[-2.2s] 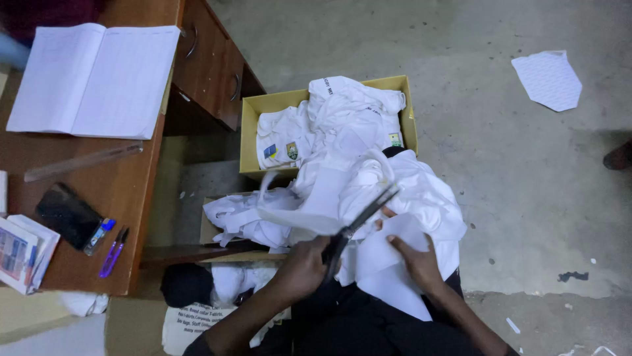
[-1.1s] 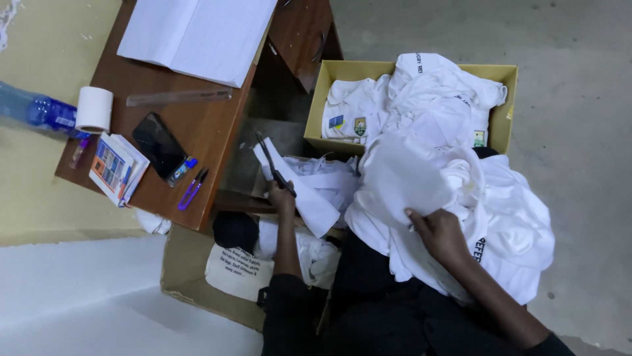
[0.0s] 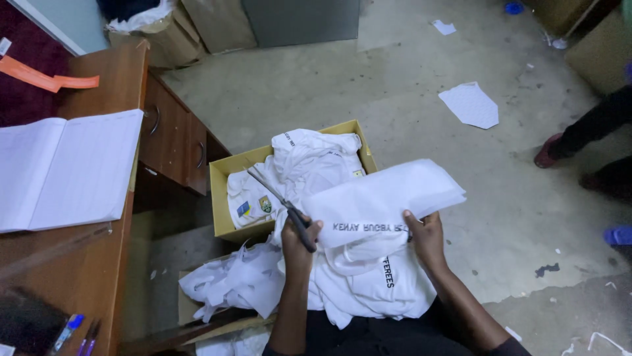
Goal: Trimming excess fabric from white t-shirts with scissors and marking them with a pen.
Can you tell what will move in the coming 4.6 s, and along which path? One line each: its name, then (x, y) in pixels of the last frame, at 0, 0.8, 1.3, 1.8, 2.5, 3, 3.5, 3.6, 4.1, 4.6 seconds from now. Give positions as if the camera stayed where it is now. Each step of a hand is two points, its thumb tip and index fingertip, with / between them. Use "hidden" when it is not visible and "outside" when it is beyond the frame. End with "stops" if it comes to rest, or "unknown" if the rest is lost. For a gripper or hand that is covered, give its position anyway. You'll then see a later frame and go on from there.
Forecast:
black-handled scissors: (288, 207) (241, 215) (310, 245) (294, 213) (297, 213) (351, 280) (347, 281) (349, 276) (345, 264) (339, 257)
white t-shirt with black lettering: (365, 267) (362, 265) (371, 251) (360, 258) (367, 252) (357, 255) (359, 258) (360, 258) (368, 254) (367, 251)
large white backing sheet: (385, 200) (340, 216) (327, 225) (400, 246) (382, 229) (366, 193) (362, 194) (360, 195) (351, 209) (358, 243)
left hand: (322, 222)/(308, 220) (274, 226)/(267, 228) (343, 259)/(334, 259) (333, 233)/(317, 222) (319, 214)/(307, 208) (356, 318)/(354, 321) (352, 318)/(352, 322) (352, 315)/(356, 315) (359, 299)/(358, 298) (348, 290)/(340, 292)
right hand: (405, 211)/(418, 202) (305, 250)/(307, 244) (332, 242)/(340, 249) (357, 238)/(356, 245) (340, 248)/(342, 256) (365, 207)/(368, 218) (365, 217)/(372, 228) (362, 219)/(368, 231) (352, 234)/(360, 248) (353, 245)/(370, 255)

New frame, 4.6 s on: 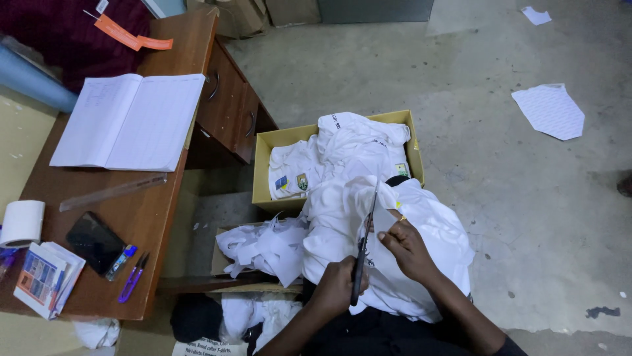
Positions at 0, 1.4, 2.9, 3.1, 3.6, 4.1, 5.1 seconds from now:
black-handled scissors: (363, 242) (366, 261) (357, 270) (359, 266) (368, 276) (373, 274) (365, 256)
white t-shirt with black lettering: (393, 242) (379, 239) (372, 231) (365, 227) (360, 232) (360, 230) (365, 229)
large white backing sheet: (385, 232) (416, 219) (451, 238) (441, 230) (453, 217) (461, 230) (454, 231)
left hand: (366, 276)/(358, 276) (344, 286)/(342, 278) (345, 310)/(340, 300) (347, 306)/(341, 298) (356, 314)/(349, 299) (358, 312)/(352, 303) (351, 276)/(344, 270)
right hand: (379, 234)/(395, 246) (424, 245)/(411, 241) (400, 298)/(400, 277) (405, 268)/(407, 261) (418, 273)/(416, 266) (419, 293)/(416, 287) (437, 263)/(437, 246)

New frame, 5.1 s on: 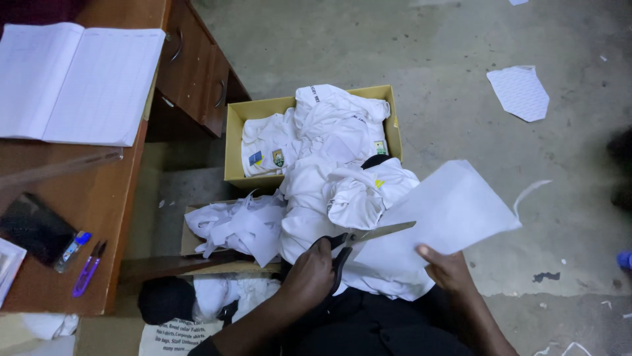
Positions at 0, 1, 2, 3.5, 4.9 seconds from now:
black-handled scissors: (352, 240) (350, 208) outside hidden (322, 205)
white t-shirt with black lettering: (351, 213) (344, 203) (360, 221) (383, 231) (376, 233)
large white backing sheet: (439, 216) (389, 222) (16, 150) (46, 181) (46, 181)
left hand: (337, 261)/(330, 255) (362, 242)/(348, 232) (19, 174)/outside unknown
right hand: (420, 246)/(420, 229) (394, 216)/(400, 199) (351, 217)/(339, 198) (414, 197)/(413, 196) (367, 226)/(370, 226)

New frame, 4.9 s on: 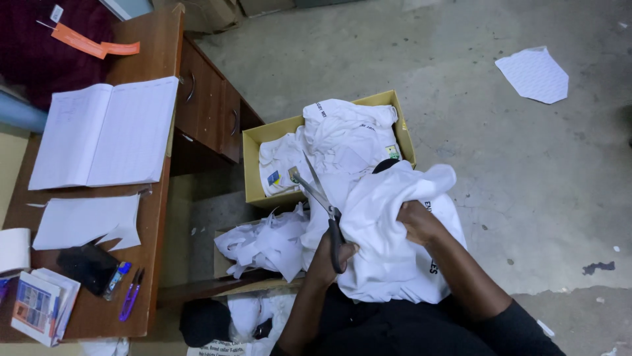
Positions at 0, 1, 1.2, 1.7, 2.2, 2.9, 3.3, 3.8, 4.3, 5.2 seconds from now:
black-handled scissors: (331, 211) (302, 206) (303, 192) (357, 203) (346, 198) (348, 213) (347, 202) (385, 281) (390, 275) (389, 245)
white t-shirt with black lettering: (390, 232) (386, 229) (385, 233) (393, 234) (399, 237) (404, 239) (403, 233) (397, 226) (393, 228) (383, 225)
white backing strip with lettering: hidden (386, 222) (387, 201) (404, 180) (420, 207) (414, 213) (418, 201) (443, 189) (452, 191) (424, 212)
left hand: (353, 252)/(350, 233) (323, 216)/(312, 205) (328, 212)/(318, 204) (383, 214)/(380, 209) (376, 224)/(364, 217) (378, 247)/(372, 232) (375, 228)/(371, 225) (373, 314)/(373, 315) (381, 310)/(367, 309) (389, 278)/(379, 270)
right hand: (383, 227)/(387, 226) (391, 219)/(393, 213) (407, 229)/(407, 225) (419, 180)/(427, 180) (452, 187)/(460, 188) (404, 252)/(393, 228) (381, 234)/(387, 224) (445, 198)/(437, 188) (452, 197)/(445, 186) (416, 240)/(412, 223)

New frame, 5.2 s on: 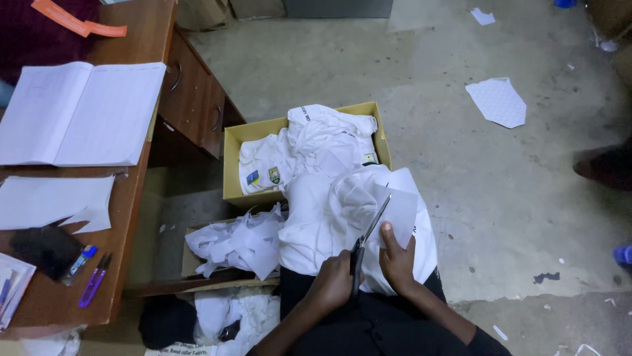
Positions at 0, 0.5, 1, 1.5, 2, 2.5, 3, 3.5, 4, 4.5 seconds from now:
black-handled scissors: (361, 242) (346, 246) (328, 271) (341, 272) (344, 275) (342, 263) (340, 241) (339, 232) (347, 250) (349, 254)
white t-shirt with black lettering: (357, 222) (364, 227) (362, 220) (366, 222) (362, 223) (364, 225) (365, 226) (369, 230) (365, 227) (365, 225)
white backing strip with lettering: (395, 213) (398, 205) (406, 194) (395, 201) (383, 214) (370, 218) (362, 216) (390, 216) (397, 224) (400, 227)
left hand: (360, 274)/(351, 267) (328, 270)/(323, 266) (306, 285)/(300, 280) (331, 301)/(323, 298) (334, 313)/(323, 312) (347, 281)/(347, 289) (344, 261)/(348, 268) (317, 240)/(310, 235) (333, 255)/(311, 249) (340, 269)/(321, 264)
right hand: (387, 238)/(384, 222) (398, 216)/(383, 225) (390, 223)/(396, 227) (373, 231)/(383, 239) (363, 250)/(362, 249) (357, 269)/(357, 270) (362, 267)/(356, 255) (388, 217)/(382, 220) (396, 226)/(395, 231) (391, 233)/(388, 216)

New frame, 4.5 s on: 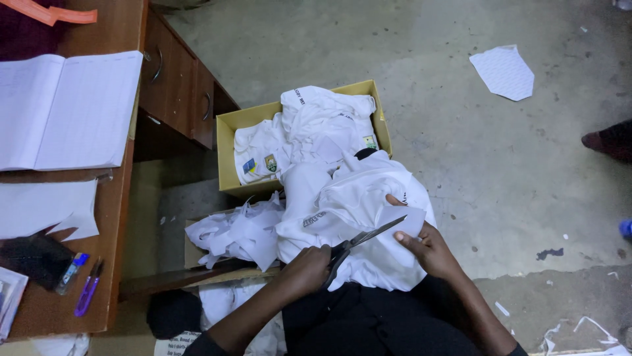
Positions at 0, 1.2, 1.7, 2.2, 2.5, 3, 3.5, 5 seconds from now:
black-handled scissors: (349, 245) (323, 229) (293, 204) (291, 179) (262, 164) (314, 162) (373, 102) (354, 259)
white backing strip with lettering: (401, 222) (383, 223) (374, 229) (352, 220) (350, 202) (368, 190) (387, 192) (377, 206)
left hand: (339, 261)/(320, 256) (352, 243)/(337, 233) (325, 227)/(316, 225) (311, 206)/(305, 203) (299, 182)/(294, 181) (332, 178)/(326, 176) (389, 137)/(378, 130) (353, 289)/(341, 295)
right hand: (391, 228)/(387, 209) (429, 228)/(429, 225) (441, 235)/(443, 218) (411, 238)/(402, 234) (395, 216)/(399, 227) (401, 222)/(399, 224) (398, 240)/(391, 245) (370, 239)/(364, 235)

